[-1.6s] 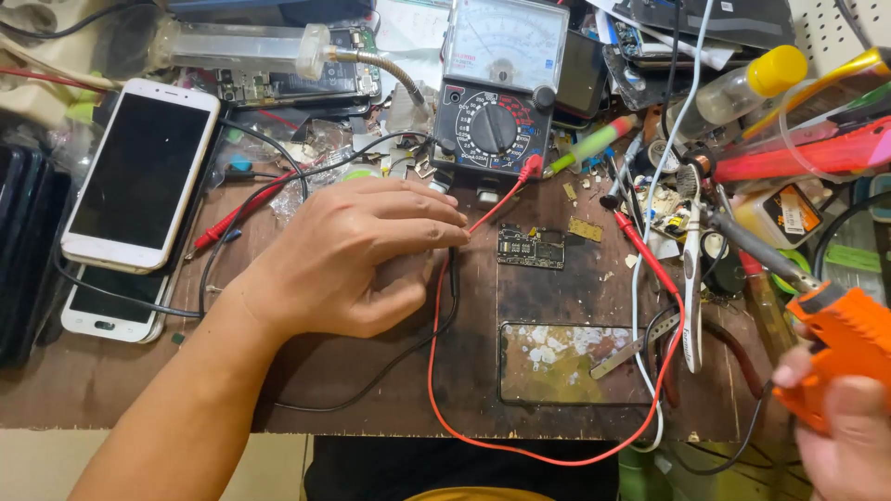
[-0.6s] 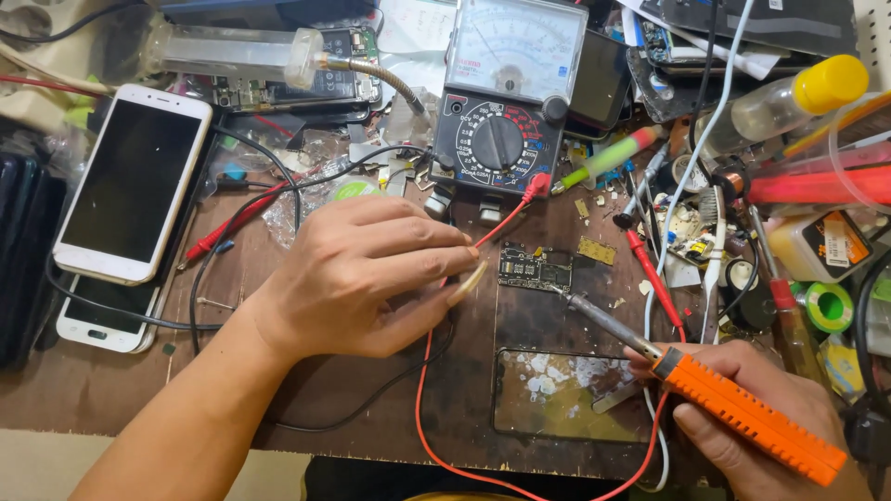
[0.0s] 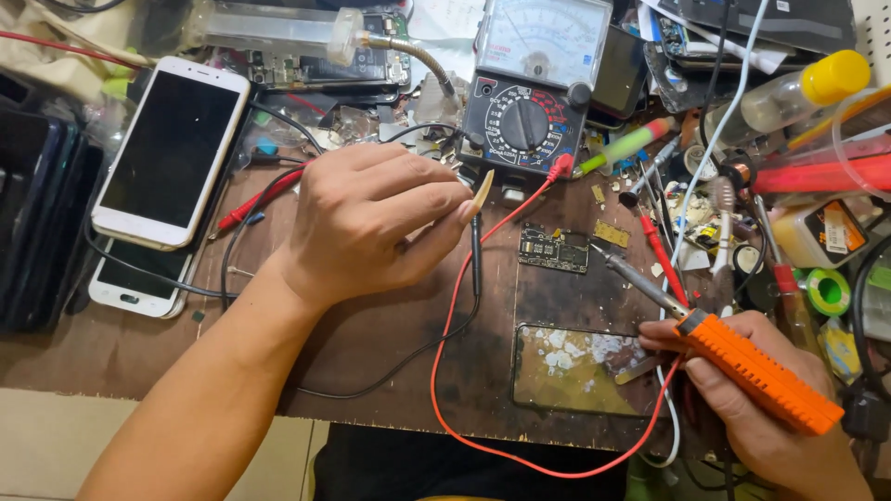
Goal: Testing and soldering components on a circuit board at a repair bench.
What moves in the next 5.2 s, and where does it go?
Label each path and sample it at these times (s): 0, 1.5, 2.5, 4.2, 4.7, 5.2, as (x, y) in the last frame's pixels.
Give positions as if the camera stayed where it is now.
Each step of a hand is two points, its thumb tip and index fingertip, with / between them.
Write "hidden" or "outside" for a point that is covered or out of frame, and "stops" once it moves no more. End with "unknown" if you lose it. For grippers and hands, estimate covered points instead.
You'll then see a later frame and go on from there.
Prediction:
orange soldering iron: (731, 355) (705, 375) (701, 359) hidden hidden hidden
red multimeter probe with lead: (661, 257) (643, 255) (637, 201) stops
left hand: (469, 196)/(460, 210) (464, 192)/(461, 198) (187, 57)/(232, 83) (452, 185)/(435, 195) (450, 187)/(432, 198) (499, 229)/(510, 207)
right hand: (695, 358)/(677, 341) (673, 371)/(689, 334) (662, 349)/(676, 313) unknown

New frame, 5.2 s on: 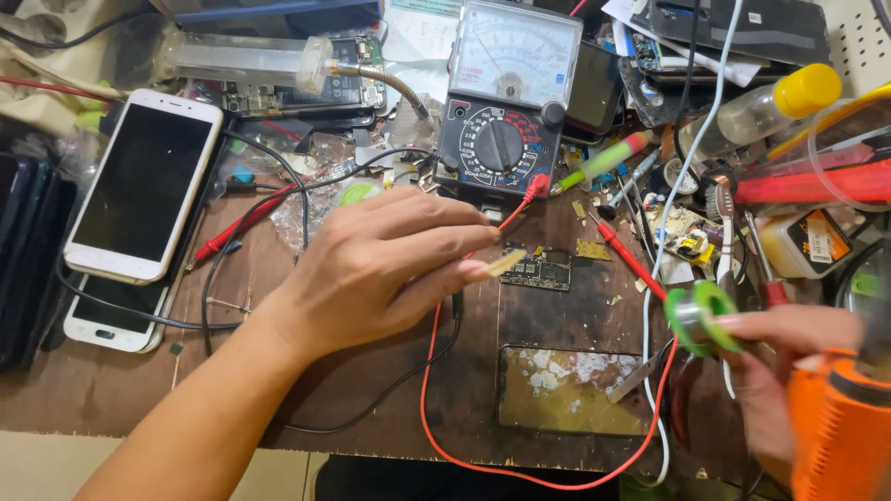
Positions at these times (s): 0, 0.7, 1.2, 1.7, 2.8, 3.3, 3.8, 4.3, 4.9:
orange soldering iron: hidden (658, 298) (618, 292) (777, 265) (744, 295) (697, 306) (734, 341) (704, 333) (693, 331)
green solder wire spool: hidden (506, 282) (512, 280) (317, 201) (350, 305) stops
left hand: (481, 266)/(492, 242) (505, 289)/(499, 272) (507, 279)/(496, 281) (365, 238)/(319, 219) (371, 337)/(323, 314) (560, 309)/(565, 289) (515, 262)/(518, 271) (527, 265)/(513, 275) (520, 263)/(510, 274)

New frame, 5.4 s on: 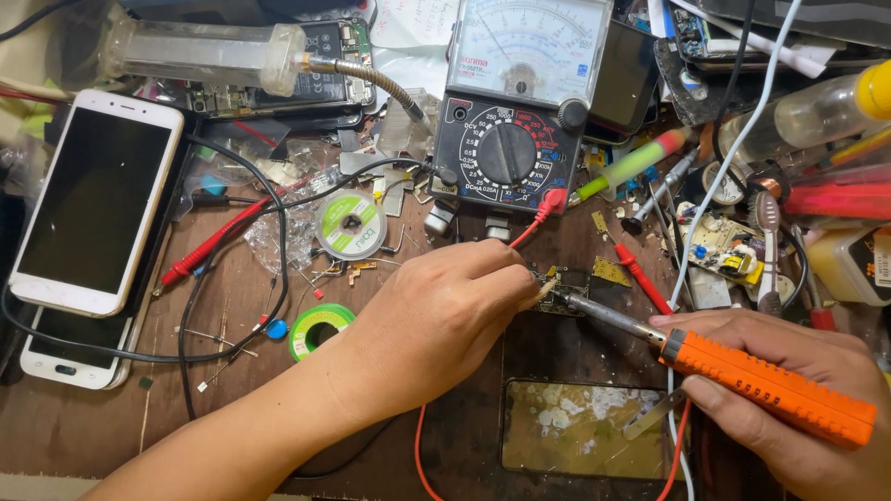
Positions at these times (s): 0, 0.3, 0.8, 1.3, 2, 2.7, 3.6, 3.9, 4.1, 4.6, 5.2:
orange soldering iron: (721, 367) (722, 367) (722, 367) (721, 367) (722, 366) (723, 367) (729, 364) (749, 354) (764, 364) (832, 353) (790, 367)
left hand: (521, 290)/(508, 306) (523, 290)/(506, 309) (521, 289)/(508, 305) (522, 289)/(505, 307) (520, 290)/(509, 305) (521, 288)/(504, 306) (528, 287)/(505, 299) (514, 266)/(514, 266) (504, 268)/(513, 267) (507, 271)/(510, 272) (503, 277)/(504, 280)
right hand: (692, 377)/(675, 369) (691, 377)/(676, 369) (691, 377)/(678, 370) (691, 377)/(675, 371) (691, 378)/(677, 372) (692, 378)/(675, 367) (698, 373)/(668, 349) (716, 373)/(681, 349) (701, 391)/(717, 366) (776, 369)/(824, 326) (739, 358)/(776, 373)

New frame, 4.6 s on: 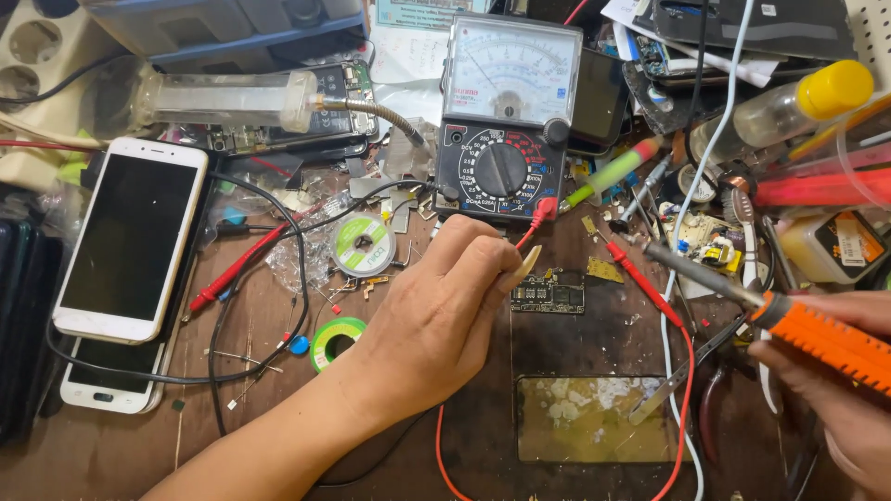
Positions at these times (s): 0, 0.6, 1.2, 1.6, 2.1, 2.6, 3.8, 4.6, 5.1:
orange soldering iron: (807, 331) (772, 348) (721, 334) (715, 333) (704, 340) (700, 330) (684, 318) (683, 317) (694, 333)
left hand: (508, 274)/(510, 275) (504, 281)/(505, 284) (499, 282)/(496, 296) (496, 286)/(492, 305) (488, 290)/(497, 303) (489, 287)/(496, 303) (497, 289)/(500, 304) (496, 294)/(482, 324) (495, 293)/(485, 319)
right hand: (760, 351)/(797, 308) (726, 343)/(761, 355) (739, 320)/(711, 315) (720, 282)/(683, 281) (710, 293)/(664, 293) (702, 276)/(646, 279) (647, 226)/(562, 237) (667, 220)/(561, 223) (747, 276)/(649, 268)

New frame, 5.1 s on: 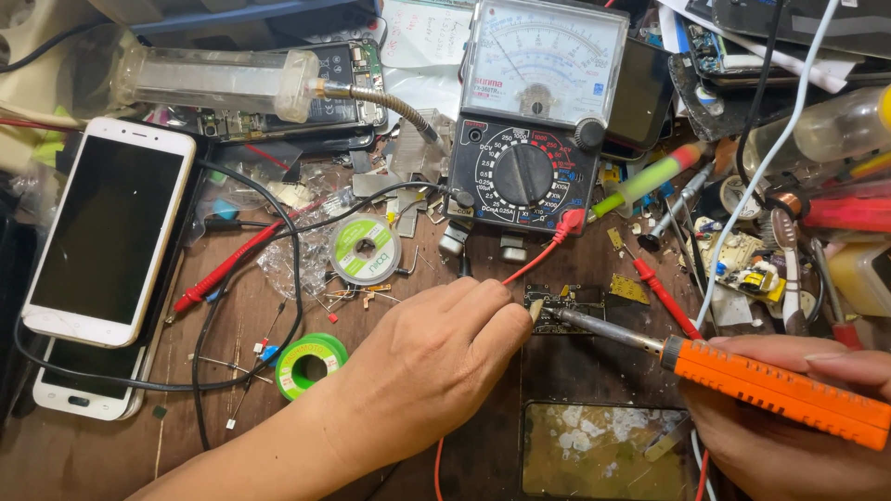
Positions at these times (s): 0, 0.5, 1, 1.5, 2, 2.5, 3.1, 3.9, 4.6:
right hand: (800, 314)/(684, 296) (724, 221)/(578, 211) (757, 300)/(637, 285) (723, 206)/(573, 204) (715, 210)/(569, 213) (761, 310)/(643, 299) (779, 318)/(667, 309) (750, 301)/(645, 294) (773, 343)/(680, 329)

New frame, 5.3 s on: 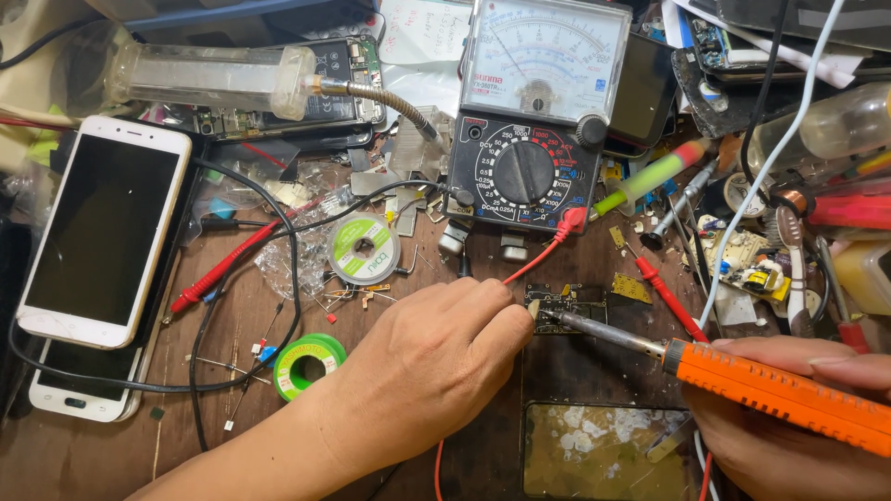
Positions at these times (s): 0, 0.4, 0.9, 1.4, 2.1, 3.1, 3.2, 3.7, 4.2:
orange soldering iron: (734, 379) (733, 378) (734, 378) (734, 380) (738, 381) (742, 383) (745, 384) (764, 384) (752, 381)
right hand: (735, 309)/(645, 299) (727, 305)/(638, 294) (744, 318)/(664, 306) (740, 318)/(665, 307) (739, 338)/(675, 321) (745, 326)/(684, 309) (721, 305)/(660, 291) (699, 226)/(635, 222) (695, 237)/(641, 232)

